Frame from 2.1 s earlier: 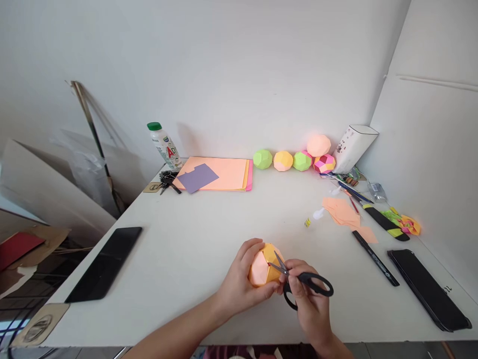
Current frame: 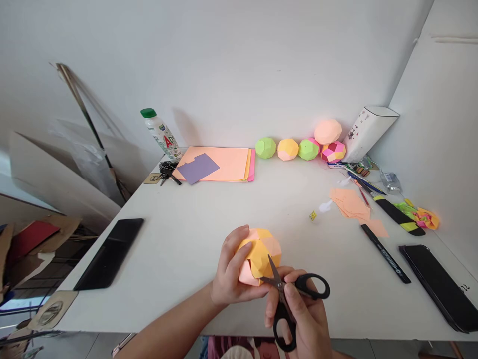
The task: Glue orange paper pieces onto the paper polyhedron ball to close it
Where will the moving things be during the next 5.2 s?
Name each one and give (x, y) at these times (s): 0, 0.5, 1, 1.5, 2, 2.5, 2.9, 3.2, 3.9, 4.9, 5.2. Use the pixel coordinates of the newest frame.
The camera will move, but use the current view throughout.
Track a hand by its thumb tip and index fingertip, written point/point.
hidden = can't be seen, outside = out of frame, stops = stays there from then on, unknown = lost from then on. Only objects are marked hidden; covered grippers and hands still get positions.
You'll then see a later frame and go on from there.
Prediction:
black-handled scissors: (288, 294) (290, 291) (293, 285) (299, 282) (302, 282) (307, 287) (305, 284) (303, 282) (302, 282) (300, 284) (318, 279)
left hand: (271, 288)/(253, 245) (272, 287)/(257, 251) (273, 284)/(259, 247) (275, 288)/(261, 245) (276, 295)/(264, 244) (275, 298)/(265, 245) (275, 300)/(267, 245) (275, 298)/(267, 244) (276, 294)/(266, 243) (277, 286)/(264, 240) (278, 288)/(267, 238)
right hand: (290, 284)/(286, 286) (292, 277)/(287, 280) (291, 271)/(286, 275) (295, 272)/(292, 272) (298, 272)/(296, 274) (304, 285)/(301, 285) (302, 276)/(300, 278) (299, 275)/(299, 277) (298, 275)/(295, 277) (303, 281)/(300, 283) (312, 279)/(307, 278)

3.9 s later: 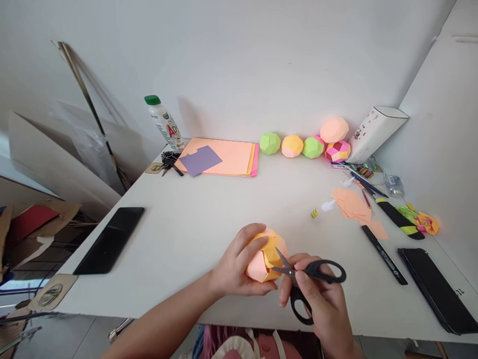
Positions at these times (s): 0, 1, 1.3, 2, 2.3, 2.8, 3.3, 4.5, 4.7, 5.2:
orange and yellow paper polyhedron ball: (266, 255) (265, 251) (267, 254) (268, 258) (271, 254) (266, 251) (263, 249) (264, 266) (263, 258) (257, 249)
black-handled scissors: (301, 278) (298, 281) (316, 278) (302, 259) stops
small white glue bottle: (323, 208) (323, 208) (323, 208) (323, 208) (323, 208) (323, 208) (323, 208) (304, 222) (304, 221) (288, 226)
left hand: (276, 288)/(269, 238) (278, 281)/(268, 235) (278, 283)/(270, 234) (273, 291)/(273, 228) (272, 269)/(278, 231) (268, 262)/(275, 229) (267, 250)/(268, 228) (266, 269)/(272, 236) (268, 265)/(269, 234) (267, 256)/(263, 225)
right hand: (300, 271)/(297, 273) (305, 277)/(302, 279) (313, 275)/(309, 274) (276, 244)/(267, 229) (278, 247)/(273, 227) (277, 250)/(273, 228) (280, 254)/(272, 234) (300, 229)/(306, 213) (298, 226)/(304, 214) (281, 234)/(289, 224)

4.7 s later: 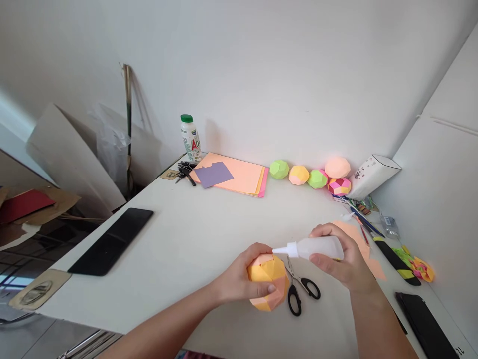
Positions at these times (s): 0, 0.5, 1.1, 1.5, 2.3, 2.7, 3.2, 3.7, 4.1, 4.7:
orange and yellow paper polyhedron ball: (268, 282) (263, 271) (264, 278) (267, 279) (270, 279) (271, 288) (272, 294) stops
small white glue bottle: (314, 249) (296, 250) (293, 254) (293, 256) (293, 252) (293, 265) (295, 261) stops
left hand: (274, 290)/(274, 257) (273, 280)/(269, 247) (272, 280)/(269, 253) (273, 285)/(269, 253) (274, 294)/(271, 251) (275, 301)/(276, 259) (276, 301)/(281, 266) (276, 304)/(281, 267) stops
right hand: (307, 253)/(312, 243) (291, 258)/(298, 250) (285, 262)/(295, 256) (285, 261)/(296, 252) (292, 251)/(303, 245) (283, 270)/(296, 259) (282, 271)/(297, 250) (284, 271)/(297, 249) (287, 266)/(298, 248) (289, 261)/(298, 249)

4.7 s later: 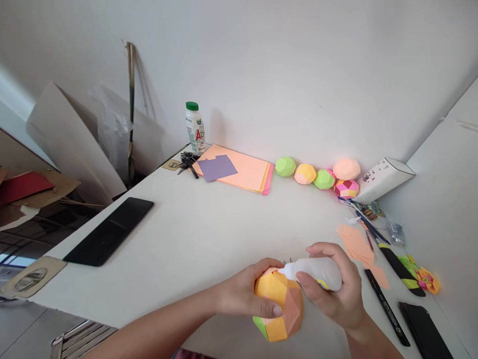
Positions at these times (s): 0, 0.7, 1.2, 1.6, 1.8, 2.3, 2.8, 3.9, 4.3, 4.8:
orange and yellow paper polyhedron ball: (278, 304) (278, 303) (278, 302) (279, 303) (279, 301) (278, 299) (278, 298) (278, 294) stops
small white glue bottle: (314, 272) (313, 272) (313, 272) (313, 272) (311, 272) (311, 270) (312, 267) (313, 266) (314, 265) (312, 258)
left hand: (282, 317)/(286, 273) (282, 317)/(286, 272) (282, 317)/(285, 271) (283, 315)/(286, 272) (283, 314)/(287, 272) (281, 313)/(286, 269) (282, 312)/(286, 270) (282, 312)/(284, 266) stops
right hand: (299, 269)/(309, 257) (299, 270)/(309, 256) (297, 273)/(308, 259) (297, 272)/(305, 259) (296, 270)/(304, 258) (297, 269)/(305, 256) (298, 265)/(305, 254) (301, 263)/(311, 255) (305, 259)/(314, 251) (304, 252)/(312, 244)

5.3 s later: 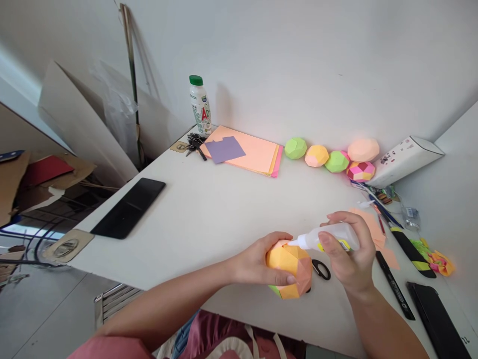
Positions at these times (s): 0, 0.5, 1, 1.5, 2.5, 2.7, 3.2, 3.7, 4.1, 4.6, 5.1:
orange and yellow paper polyhedron ball: (288, 269) (290, 271) (289, 266) (277, 242) (265, 217) (266, 220) (273, 239) (277, 247) (282, 260) (281, 243) (281, 241)
small white glue bottle: (329, 238) (331, 239) (330, 236) (317, 228) (305, 222) (305, 222) (309, 225) (321, 222) (362, 194) (340, 213) (338, 216)
left hand: (295, 284)/(295, 244) (295, 286)/(296, 244) (295, 279)/(293, 239) (287, 253)/(276, 217) (272, 228)/(264, 200) (274, 232)/(269, 202) (279, 255)/(277, 219) (283, 262)/(281, 223) (280, 272)/(287, 229) (286, 267)/(287, 222) (284, 260)/(288, 223)
right hand: (319, 232)/(328, 221) (321, 232)/(330, 221) (322, 227)/(329, 225) (313, 224)/(318, 220) (301, 228)/(296, 211) (300, 227)/(294, 211) (304, 230)/(298, 216) (317, 231)/(314, 210) (356, 197)/(357, 188) (328, 217)/(339, 213) (328, 224)/(337, 217)

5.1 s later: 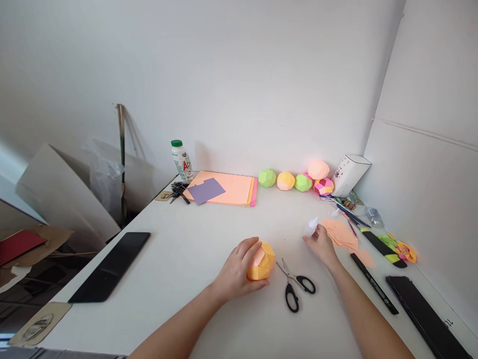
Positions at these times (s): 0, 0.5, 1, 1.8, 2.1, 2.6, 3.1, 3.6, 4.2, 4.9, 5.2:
orange and yellow paper polyhedron ball: (261, 262) (267, 271) (270, 267) (268, 268) stops
left hand: (268, 281)/(263, 243) (272, 297)/(272, 252) (262, 274)/(273, 254) (261, 273)/(266, 274) (261, 273)/(266, 274) (262, 274)/(266, 274) (262, 274)/(265, 275) (269, 285)/(263, 244) (270, 288)/(268, 249) (269, 284)/(272, 252) (269, 285)/(273, 252)
right hand: (306, 237)/(311, 228) (277, 277)/(269, 257) (275, 283)/(269, 264) (278, 282)/(268, 268) (276, 281)/(268, 268) (278, 282)/(268, 269) (276, 281)/(268, 268) (277, 281)/(270, 269) (277, 283)/(271, 274) stops

